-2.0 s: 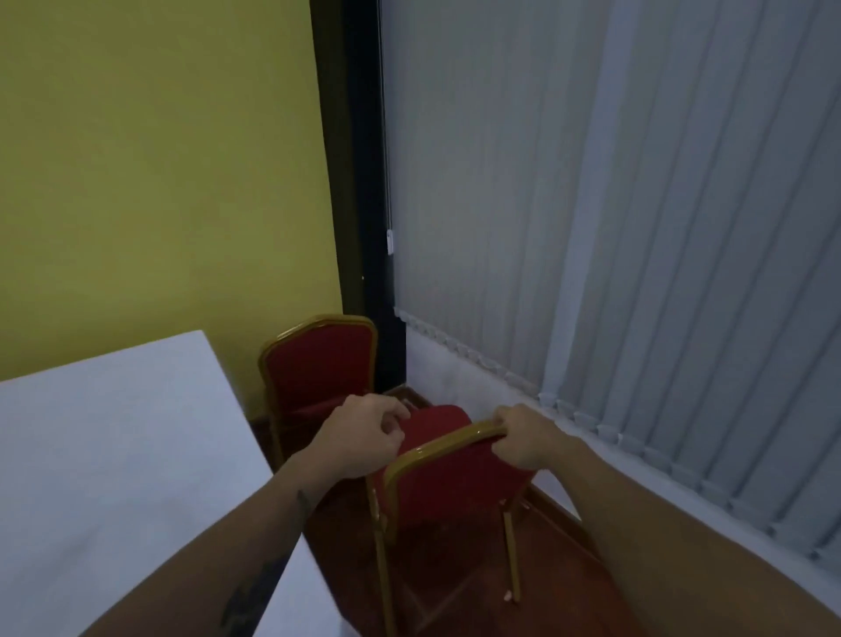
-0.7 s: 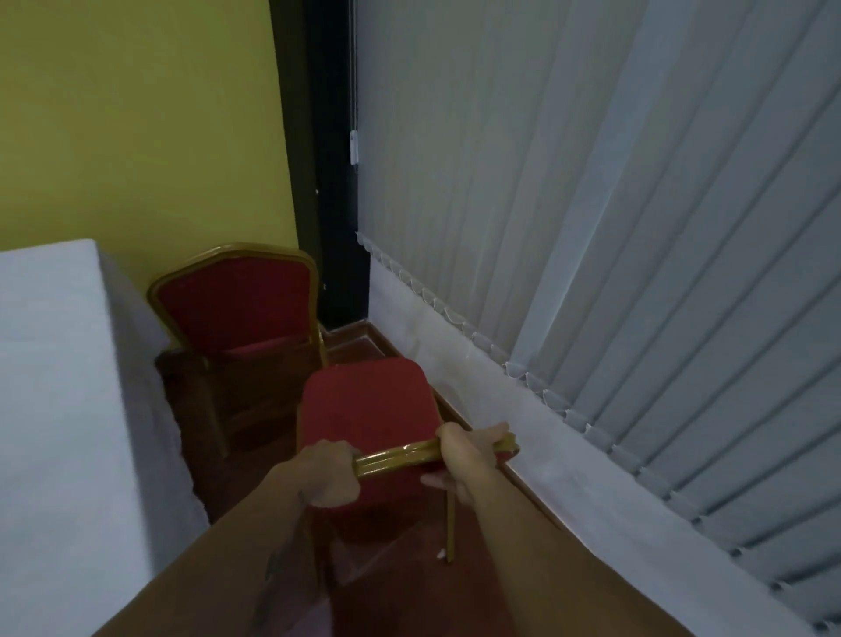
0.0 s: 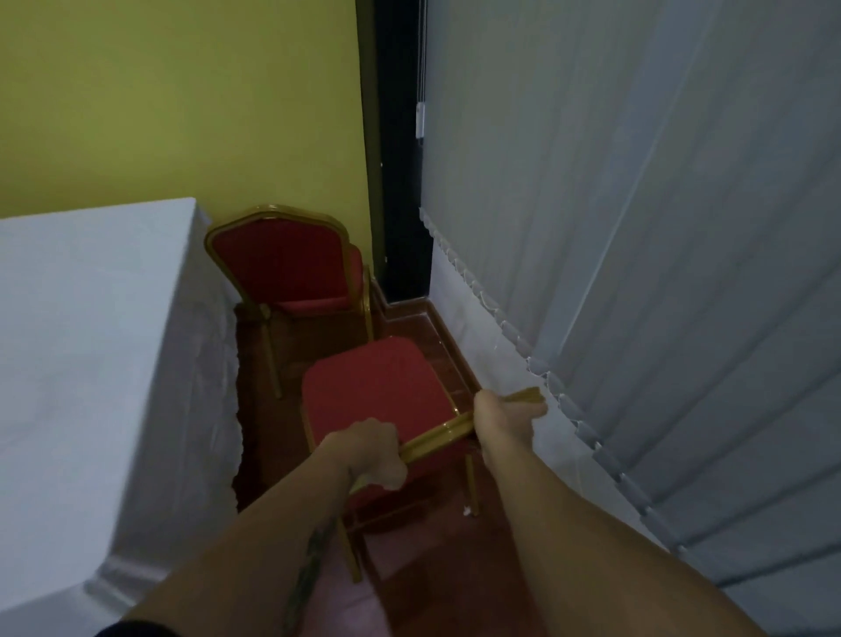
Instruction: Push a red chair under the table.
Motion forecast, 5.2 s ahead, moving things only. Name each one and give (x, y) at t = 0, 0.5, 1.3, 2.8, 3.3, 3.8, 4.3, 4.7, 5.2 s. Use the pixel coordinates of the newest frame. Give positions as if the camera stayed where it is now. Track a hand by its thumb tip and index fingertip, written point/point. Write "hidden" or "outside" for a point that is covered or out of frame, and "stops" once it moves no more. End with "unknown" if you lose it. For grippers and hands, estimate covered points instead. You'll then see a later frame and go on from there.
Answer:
red chair with gold frame: (401, 427) (385, 424) (327, 412) (249, 373) (239, 378) (252, 403) stops
left hand: (392, 479)/(390, 466) (399, 491)/(395, 475) (390, 428)/(370, 425) (316, 334)/(289, 342) (286, 343)/(265, 351) (262, 256)/(246, 262) (268, 205)/(264, 200) (271, 222)/(264, 221) (322, 214)/(314, 212)
right hand: (485, 407)/(534, 406) (462, 415)/(498, 400) (398, 357)/(408, 349) (283, 281)/(282, 279) (258, 287)/(260, 278) (272, 239)/(272, 232) (305, 221)/(294, 208) (314, 229)/(302, 232) (360, 213)/(343, 223)

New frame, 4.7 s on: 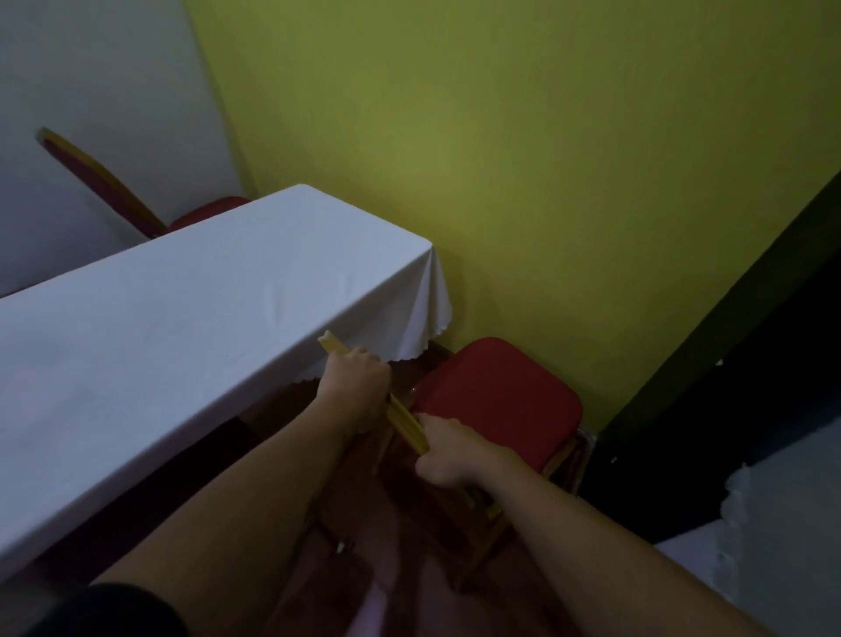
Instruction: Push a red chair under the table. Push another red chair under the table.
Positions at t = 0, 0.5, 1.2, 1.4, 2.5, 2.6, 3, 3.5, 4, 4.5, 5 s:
red chair with gold frame: (467, 414) (469, 434) (475, 453) (475, 447) (433, 456) (426, 447) (406, 426) (385, 395) (378, 391) stops
left hand: (376, 401)/(371, 390) (438, 469)/(431, 453) (384, 511)/(395, 496) (397, 509)/(397, 494) (455, 601)/(443, 576) (463, 586)/(447, 555) (471, 498)/(452, 481) (420, 433)/(410, 427) (392, 418)/(389, 407) (231, 449)/(252, 426) outside
right hand: (419, 467)/(414, 443) (523, 514)/(479, 497) (510, 513)/(513, 511) (509, 487)/(512, 496) (532, 482)/(530, 481) (530, 460)/(527, 464) (511, 391)/(512, 396) (457, 342)/(461, 345) (439, 322)/(460, 323) (362, 335)/(376, 309) outside

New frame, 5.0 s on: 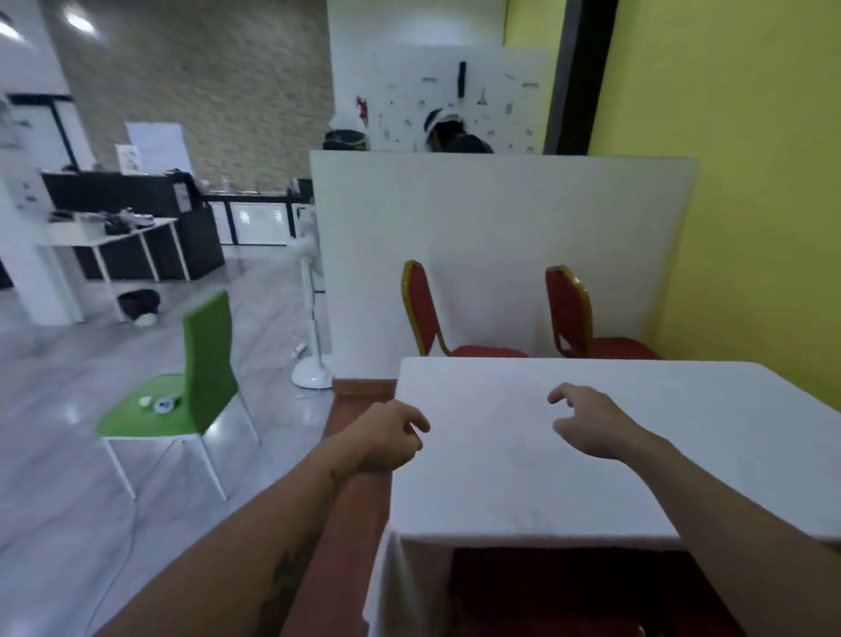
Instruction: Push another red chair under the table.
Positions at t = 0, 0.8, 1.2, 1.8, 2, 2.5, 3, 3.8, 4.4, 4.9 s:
red chair with gold frame and white-wrapped legs: (440, 335) (440, 335) (440, 335) (440, 335) (430, 323) (444, 330) (445, 341) (456, 361) (475, 367) (485, 374)
left hand: (408, 439)/(429, 431) (295, 294)/(307, 295) (327, 266)/(334, 266) (373, 252)/(377, 252) (389, 249)/(389, 249) (407, 261)/(407, 265) (411, 268)/(417, 264) (435, 272)/(451, 272) (461, 272)/(482, 272) (473, 275)/(499, 277)
right hand: (566, 422)/(551, 398) (391, 307)/(388, 300) (385, 284)/(387, 280) (391, 273)/(398, 271) (388, 272)/(395, 271) (393, 277)/(401, 280) (392, 277)/(397, 280) (410, 282)/(426, 291) (435, 281)/(449, 290) (447, 285)/(462, 294)

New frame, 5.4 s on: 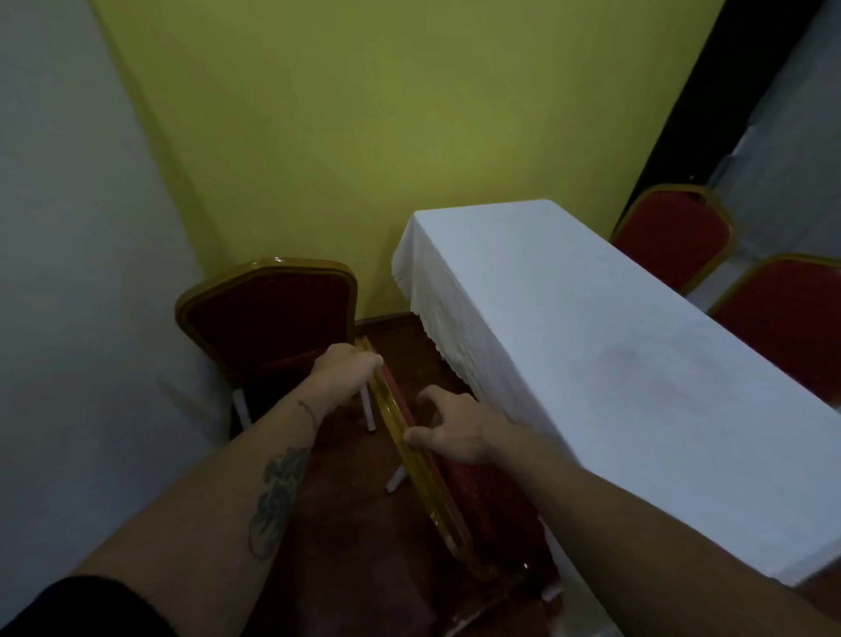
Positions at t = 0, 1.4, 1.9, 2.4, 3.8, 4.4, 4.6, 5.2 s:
red chair with gold frame and white-wrapped legs: (279, 335) (274, 323) (293, 325) (323, 323) (341, 340) (346, 343) (356, 341) (381, 330)
left hand: (381, 358)/(377, 366) (257, 277)/(271, 272) (252, 286)/(270, 285) (252, 286)/(258, 270) (237, 263)/(232, 269) (241, 262)/(234, 261) (256, 257)/(249, 256) (316, 236)/(313, 241)
right hand: (401, 431)/(416, 396) (308, 280)/(310, 267) (304, 286)/(308, 274) (297, 294)/(309, 283) (241, 306)/(265, 300) (237, 302)/(264, 295) (249, 296)/(274, 292) (308, 277)/(327, 276)

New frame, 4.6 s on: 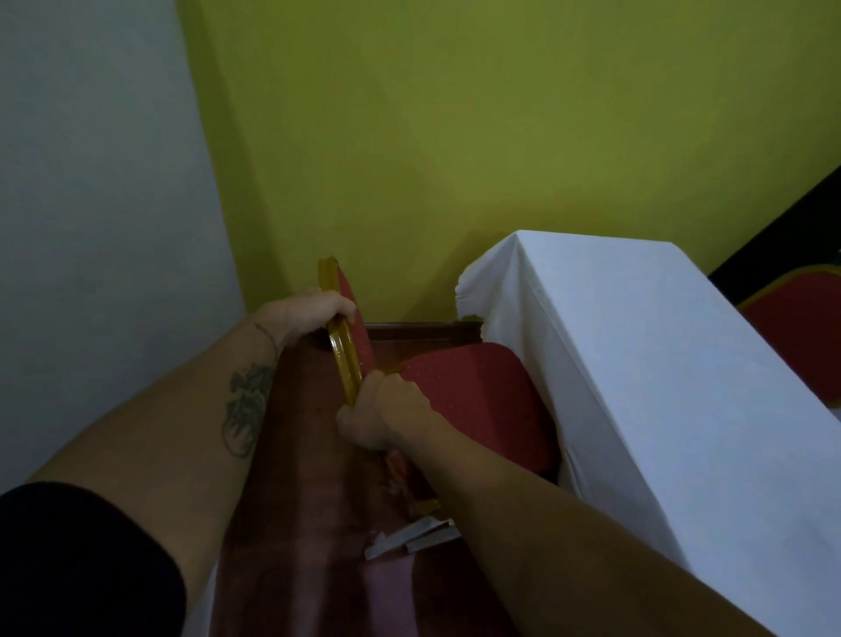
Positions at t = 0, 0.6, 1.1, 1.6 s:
red chair with gold frame and white-wrapped legs: (427, 401) (478, 379) (481, 376) (481, 401)
left hand: (354, 323)/(347, 324) (442, 298)/(437, 307) (440, 283)/(434, 289) (460, 334)/(448, 342)
right hand: (344, 405)/(375, 386) (431, 376)/(451, 369) (431, 373)/(448, 349) (484, 509)/(501, 494)

